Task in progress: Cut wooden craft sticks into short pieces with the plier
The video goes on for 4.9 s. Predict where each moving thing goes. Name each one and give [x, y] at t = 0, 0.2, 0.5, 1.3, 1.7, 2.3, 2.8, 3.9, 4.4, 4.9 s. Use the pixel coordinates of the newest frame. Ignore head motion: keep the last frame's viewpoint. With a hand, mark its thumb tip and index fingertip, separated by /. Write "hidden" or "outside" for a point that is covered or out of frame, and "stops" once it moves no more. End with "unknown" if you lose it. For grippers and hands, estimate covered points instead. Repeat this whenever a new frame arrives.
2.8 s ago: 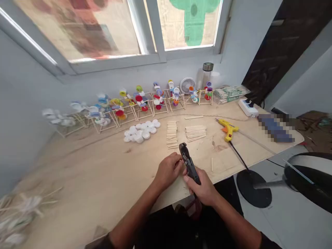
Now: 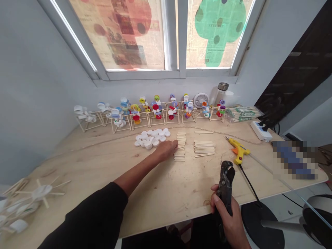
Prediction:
black cutting pliers: [225, 190] [225, 189] [225, 189] [224, 191] [223, 193] [223, 190] [222, 190] [211, 175] [206, 177] [205, 180]
left hand: [176, 149]/[176, 149] [176, 147]/[176, 146] [170, 148]/[169, 148] [174, 152]/[173, 156] [179, 169]/[179, 165] [198, 164]/[197, 164] [200, 158]/[202, 158] [193, 191]/[195, 202] [185, 192]/[188, 195] [189, 195]/[192, 203]
right hand: [215, 195]/[212, 190] [216, 194]/[213, 189] [215, 194]/[212, 190] [215, 197]/[212, 192] [214, 198]/[212, 192] [213, 198]/[211, 192] [214, 199]/[210, 193] [198, 178]/[199, 180] [195, 180]/[196, 183] [193, 182]/[194, 187]

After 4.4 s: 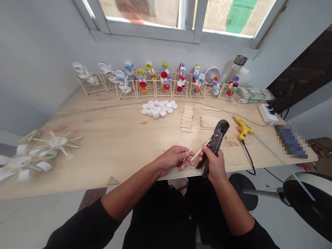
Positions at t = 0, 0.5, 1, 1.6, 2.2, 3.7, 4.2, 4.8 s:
black cutting pliers: [214, 144] [213, 146] [213, 148] [213, 148] [214, 148] [201, 164] stops
short wooden guide stick: [187, 156] [191, 159] [191, 161] [192, 160] [193, 160] hidden hidden hidden
wooden craft stick: [199, 153] [198, 153] [198, 153] [200, 152] [200, 151] [201, 145] stops
left hand: [194, 153]/[195, 157] [197, 156]/[198, 164] [199, 156]/[199, 165] [200, 156]/[199, 165] [201, 156]/[199, 165] [194, 152]/[188, 160] stops
right hand: [204, 145]/[204, 148] [201, 147]/[201, 151] [202, 149]/[202, 153] [202, 149]/[202, 153] [202, 148]/[202, 154] [195, 177]/[192, 170] [195, 175]/[193, 169] [194, 173]/[193, 171]

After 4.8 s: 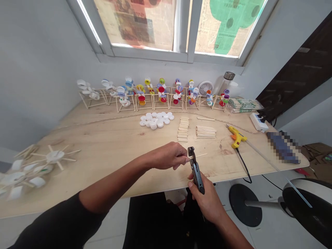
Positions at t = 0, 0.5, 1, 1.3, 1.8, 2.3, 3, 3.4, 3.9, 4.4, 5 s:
black cutting pliers: [196, 171] [197, 171] [197, 171] [196, 165] [193, 163] [188, 159] [186, 159] [187, 157] [211, 158] [236, 160] [237, 160]
wooden craft stick: [198, 156] [199, 158] [199, 158] [198, 153] [195, 151] [191, 152] [214, 140] [227, 133] [227, 133] [227, 133] [228, 130]
left hand: [189, 160]/[183, 168] [192, 159]/[181, 166] [194, 158]/[183, 164] [192, 152]/[190, 156] [185, 153]/[185, 154] [179, 149]/[181, 151] [176, 148]/[180, 145] [174, 145]/[177, 145] [183, 145]/[183, 147] [226, 132]/[223, 134] [231, 133]/[229, 135]
right hand: [190, 183]/[189, 181] [192, 181]/[192, 180] [192, 179]/[191, 179] [191, 173]/[192, 176] [189, 171]/[189, 174] [185, 167]/[186, 170] [183, 166]/[186, 169] [183, 163]/[185, 167] [204, 161]/[201, 162] [230, 158]/[225, 157] [233, 158]/[225, 158]

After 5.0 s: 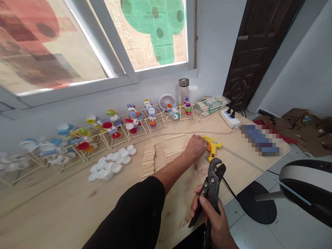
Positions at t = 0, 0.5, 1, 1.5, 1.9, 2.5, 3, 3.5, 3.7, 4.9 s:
black cutting pliers: [211, 194] [210, 195] [194, 193] [174, 192] [169, 195] [163, 203] [163, 205] [164, 204] [163, 205] [152, 230]
short wooden guide stick: hidden hidden [162, 192] [146, 208] [143, 209] [139, 212] [138, 217] [133, 219] [134, 220] [108, 221]
wooden craft stick: [199, 144] [197, 143] [173, 188] [164, 200] [161, 205] [154, 220] [155, 222] [155, 219] [154, 220] [132, 209]
left hand: [205, 145]/[204, 147] [198, 143]/[196, 150] [172, 189]/[174, 197] [158, 202]/[162, 207] [156, 206]/[159, 210] [152, 211]/[153, 215] [148, 214]/[154, 217] [145, 216]/[153, 218] [146, 216]/[151, 218] [119, 209]/[124, 208]
right hand: [203, 196]/[197, 193] [200, 198]/[196, 194] [182, 197]/[184, 192] [163, 205]/[166, 207] [161, 210]/[166, 216] [154, 220]/[158, 222] [152, 223]/[156, 220] [153, 223]/[158, 222] [152, 225]/[157, 223] outside/[142, 246]

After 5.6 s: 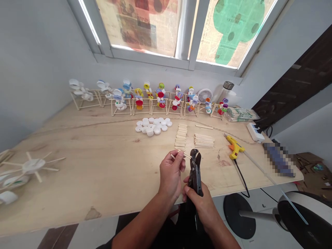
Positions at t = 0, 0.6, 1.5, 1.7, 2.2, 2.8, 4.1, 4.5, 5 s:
black cutting pliers: [195, 176] [207, 175] [209, 177] [209, 177] [208, 177] [208, 177] [208, 178] [210, 179] [220, 180]
short wooden guide stick: [173, 157] [172, 145] hidden hidden hidden hidden hidden hidden hidden
wooden craft stick: [187, 156] [181, 150] [182, 151] [182, 151] hidden hidden hidden hidden hidden
left hand: [184, 152]/[180, 154] [182, 142]/[179, 144] [179, 145]/[177, 142] [172, 144]/[173, 142] [171, 146]/[172, 139] [172, 145]/[173, 138] [170, 141]/[170, 135] [186, 150]/[188, 151] [200, 151]/[202, 149]
right hand: [185, 185]/[185, 182] [199, 179]/[196, 178] [201, 180]/[197, 179] [200, 180]/[197, 179] [200, 181]/[197, 179] [199, 181]/[197, 179] [199, 182]/[196, 181] [202, 182]/[198, 179] [211, 182]/[208, 178]

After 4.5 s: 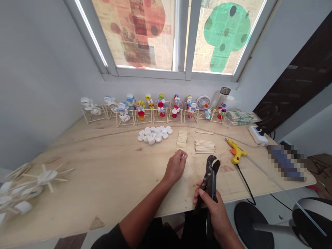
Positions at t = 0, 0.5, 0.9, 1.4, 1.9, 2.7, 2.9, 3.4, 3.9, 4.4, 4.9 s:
black cutting pliers: [209, 185] [220, 186] [222, 184] [219, 178] [216, 172] [211, 174] [210, 174] [210, 175] stops
short wooden guide stick: hidden hidden hidden [190, 175] [187, 177] [186, 181] [188, 183] [191, 186] [193, 186] [193, 187] hidden
wooden craft stick: hidden hidden [205, 159] [203, 172] [200, 177] [193, 184] [193, 185] [193, 186] [195, 184] [196, 185] [193, 176]
left hand: [186, 156]/[188, 157] [200, 156]/[203, 154] [197, 161]/[198, 159] [197, 177]/[195, 180] [193, 180]/[194, 181] [190, 184]/[190, 196] [192, 185]/[194, 196] [194, 189]/[196, 196] [196, 188]/[198, 196] [196, 190]/[197, 197] [189, 185]/[190, 194]
right hand: [200, 187]/[198, 185] [210, 188]/[208, 184] [212, 184]/[211, 181] [209, 179]/[208, 176] [203, 173]/[205, 174] [199, 176]/[200, 177] [198, 178]/[199, 177] [198, 178]/[199, 178] [199, 177]/[200, 178] [200, 179]/[201, 179] [200, 182]/[201, 177]

